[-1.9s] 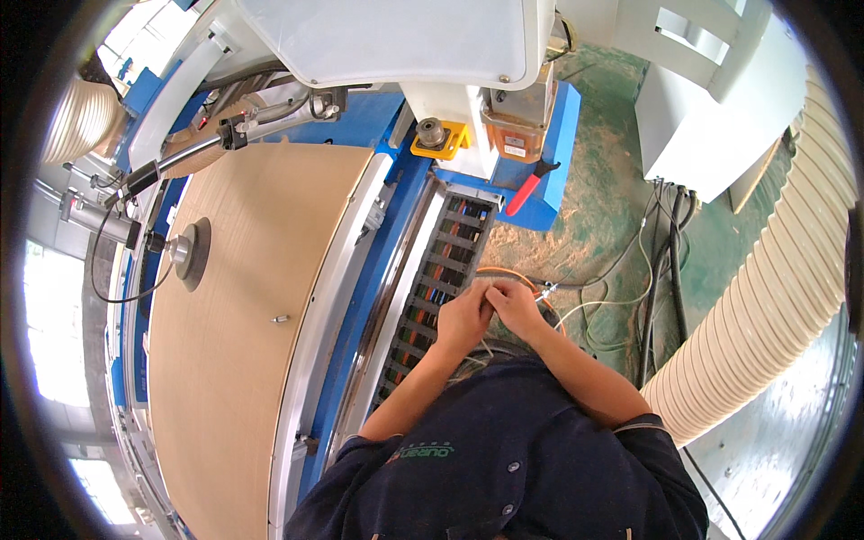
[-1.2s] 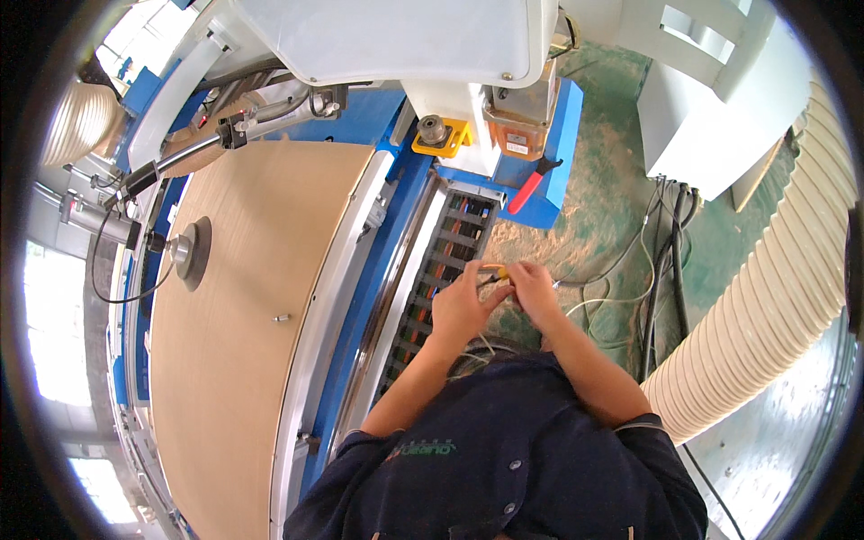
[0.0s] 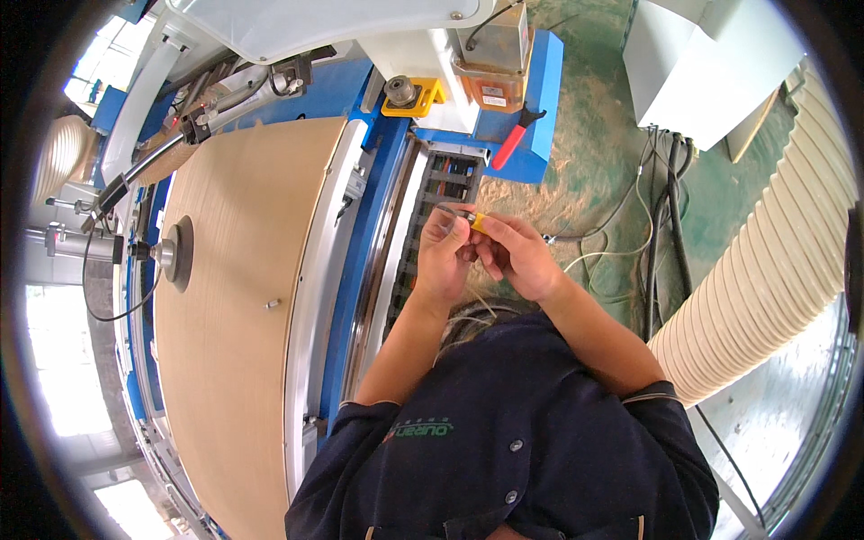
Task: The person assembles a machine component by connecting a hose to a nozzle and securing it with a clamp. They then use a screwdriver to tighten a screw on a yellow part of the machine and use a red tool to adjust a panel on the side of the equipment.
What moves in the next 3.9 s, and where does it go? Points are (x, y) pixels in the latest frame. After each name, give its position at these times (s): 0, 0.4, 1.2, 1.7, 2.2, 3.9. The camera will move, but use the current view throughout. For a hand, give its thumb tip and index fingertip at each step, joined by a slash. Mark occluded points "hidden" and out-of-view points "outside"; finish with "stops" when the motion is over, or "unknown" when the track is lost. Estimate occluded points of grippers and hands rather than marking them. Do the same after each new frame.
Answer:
yellow plastic cap: (479, 223) (479, 225) (493, 211) (520, 208) (533, 202) (529, 206)
steel router bit: (456, 213) (451, 208) (417, 137) (384, 80) (385, 90) (384, 93)
left hand: (459, 218)/(468, 209) (453, 212)/(461, 206) (413, 146)/(433, 147) (375, 74)/(376, 80) (389, 75)/(381, 79) (392, 89)/(384, 87)
right hand: (491, 218)/(477, 239) (476, 237)/(483, 219) (488, 223)/(499, 207) (515, 218)/(525, 207) (530, 213)/(536, 203) (527, 217)/(532, 206)

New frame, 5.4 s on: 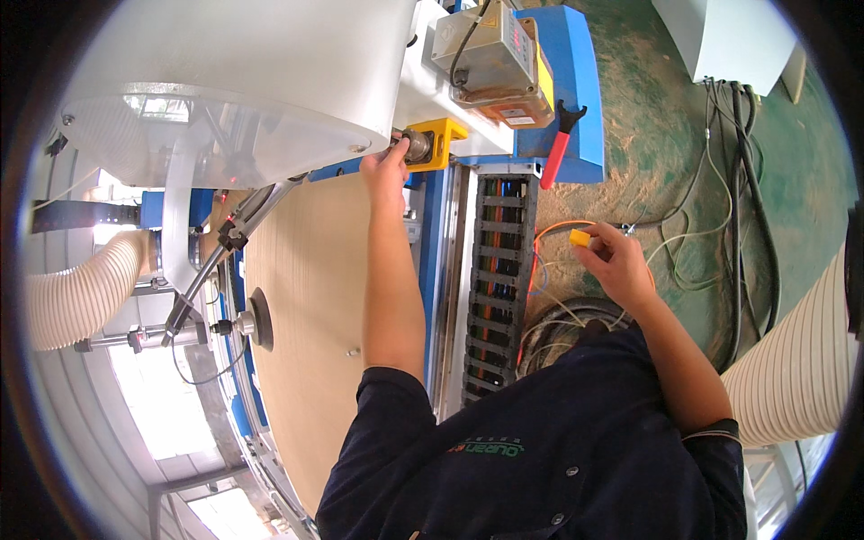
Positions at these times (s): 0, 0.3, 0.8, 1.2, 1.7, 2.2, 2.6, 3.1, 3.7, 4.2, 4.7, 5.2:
left hand: (407, 138)/(401, 136) (408, 138)/(402, 137) (419, 144)/(388, 146) (421, 153)/(402, 136) (422, 143)/(394, 126) (418, 151)/(398, 136) (420, 151)/(399, 136) (409, 141)/(395, 137) (406, 138)/(397, 140) (414, 137)/(400, 136) (416, 153)/(389, 128) (423, 148)/(405, 131)

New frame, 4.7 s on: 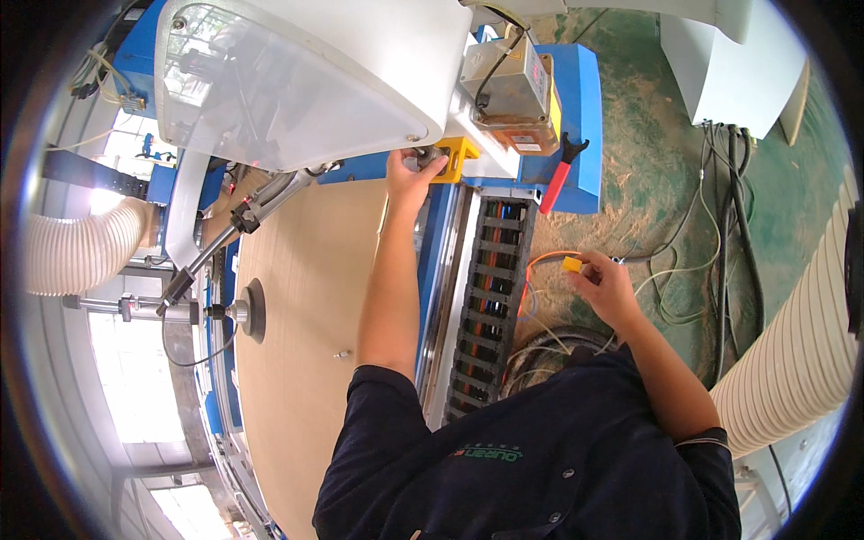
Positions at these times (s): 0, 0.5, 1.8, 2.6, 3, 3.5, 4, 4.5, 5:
yellow plastic cap: (572, 265) (578, 260) (580, 258) (583, 255) (593, 257) (599, 252) (567, 286) (537, 334) (473, 383)
steel router bit: (343, 354) (343, 354) (343, 354) (343, 354) (343, 354) (343, 354) (343, 354) (347, 344) (404, 424)
left hand: (431, 164)/(409, 138) (440, 160)/(424, 143) (446, 155)/(425, 149) (447, 153)/(423, 148) (453, 145)/(429, 149) (459, 146)/(432, 143) (370, 307)/(363, 299) (354, 340)/(348, 335) (418, 402)/(436, 398)
right hand: (572, 276)/(578, 263) (578, 271)/(584, 260) (579, 269)/(585, 256) (581, 268)/(585, 258) (590, 265)/(592, 257) (596, 261)/(597, 255) (565, 294)/(567, 286) (537, 343)/(538, 335) (475, 394)/(473, 375)

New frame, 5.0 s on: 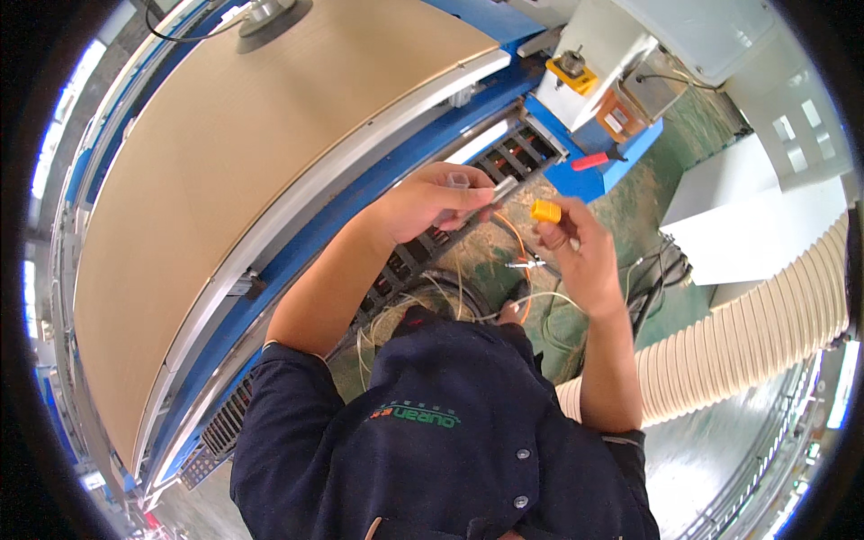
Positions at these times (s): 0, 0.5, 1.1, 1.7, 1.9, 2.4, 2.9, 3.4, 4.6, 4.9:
yellow plastic cap: (545, 212) (560, 242) (551, 246) (615, 277) (619, 300) (626, 339) (628, 344) (627, 341) (616, 365) (616, 365)
clear plastic bit tube: (458, 181) (487, 224) (491, 221) (446, 236) (452, 262) (451, 296) (450, 308) (452, 308) (457, 303) (457, 303)
steel router bit: (501, 190) (527, 256) (540, 258) (555, 260) (565, 282) (573, 318) (572, 327) stops
left hand: (492, 189)/(491, 205) (522, 252)/(520, 262) (528, 253)/(529, 252) (494, 243)/(504, 247) (510, 285)/(520, 270) (514, 327)/(519, 292) (519, 335)/(528, 297) stops
right hand: (543, 223)/(546, 207) (560, 250)/(563, 237) (542, 256)/(547, 249) (632, 289)/(593, 270) (632, 317)/(603, 284) (618, 371)/(617, 317) (611, 373)/(618, 322) (615, 374)/(617, 323) (590, 357)/(624, 329) (591, 357)/(624, 331)

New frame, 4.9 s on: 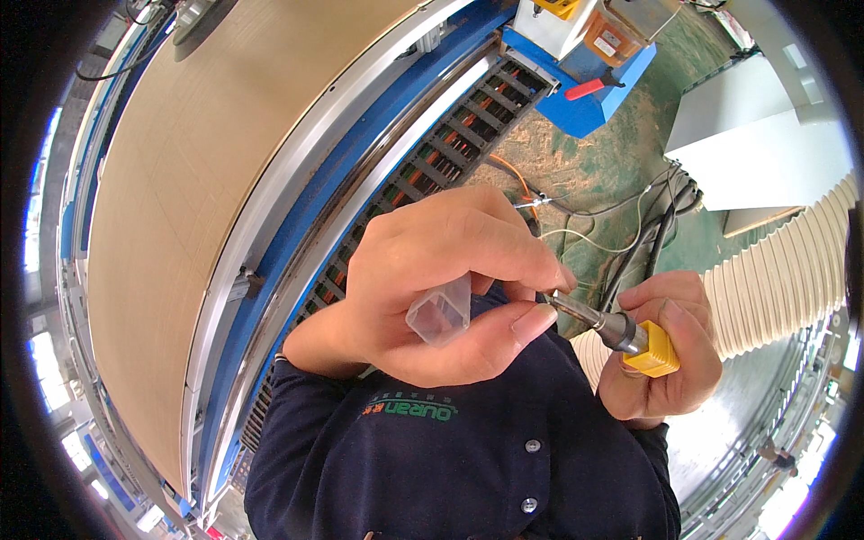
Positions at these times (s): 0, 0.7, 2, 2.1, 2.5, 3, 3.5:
yellow plastic cap: (653, 351) (652, 353) (664, 362) (665, 360) (674, 351) (681, 347) (685, 348)
clear plastic bit tube: (439, 312) (447, 321) (485, 342) (483, 340) (487, 332) (494, 322) (504, 317)
steel router bit: (598, 320) (601, 327) (623, 341) (623, 340) (631, 336) (637, 338) (641, 342)
left hand: (531, 342)/(538, 283) (545, 331)/(566, 283) (568, 355)/(595, 303) (565, 352)/(594, 302) (564, 355)/(594, 308) (585, 349)/(595, 312) (588, 346)/(605, 322)
right hand: (622, 338)/(664, 312) (631, 335)/(666, 314) (645, 342)/(680, 326) (645, 342)/(678, 324) (644, 358)/(678, 317) (658, 391)/(669, 318) (673, 393)/(665, 324)

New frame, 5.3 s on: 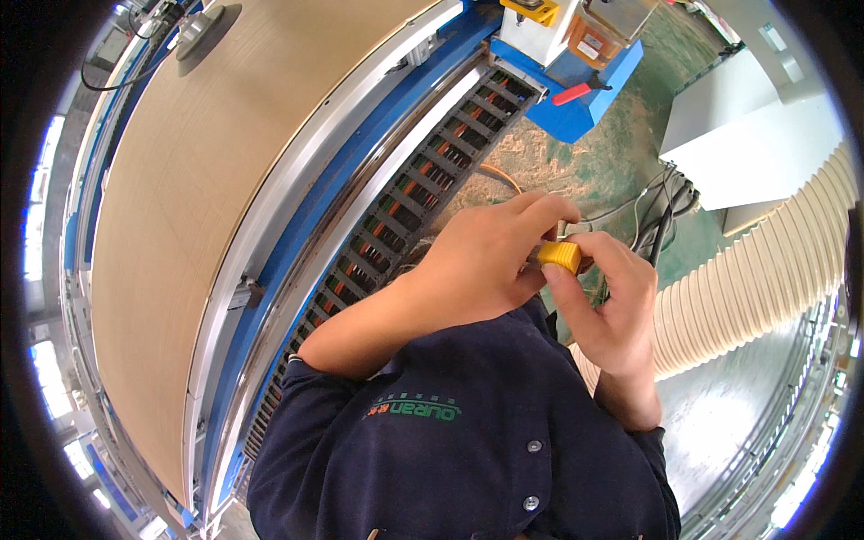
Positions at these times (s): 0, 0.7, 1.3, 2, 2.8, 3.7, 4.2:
yellow plastic cap: (560, 256) (533, 240) (522, 197) hidden hidden hidden hidden
red-handled wrench: (579, 90) (579, 90) (579, 90) (579, 90) (571, 102) (604, 138) (538, 47)
left hand: (550, 267)/(571, 221) (526, 247)/(548, 203) (530, 221)/(532, 180) (503, 152)/(479, 127) (532, 14)/outside (528, 14)/outside (482, 96)/(469, 94)
right hand: (553, 266)/(569, 254) (527, 250)/(540, 250) (520, 200)/(522, 203) (560, 87)/(561, 99) (549, 106)/(563, 118) (587, 145)/(587, 144) (521, 76)/(520, 74)

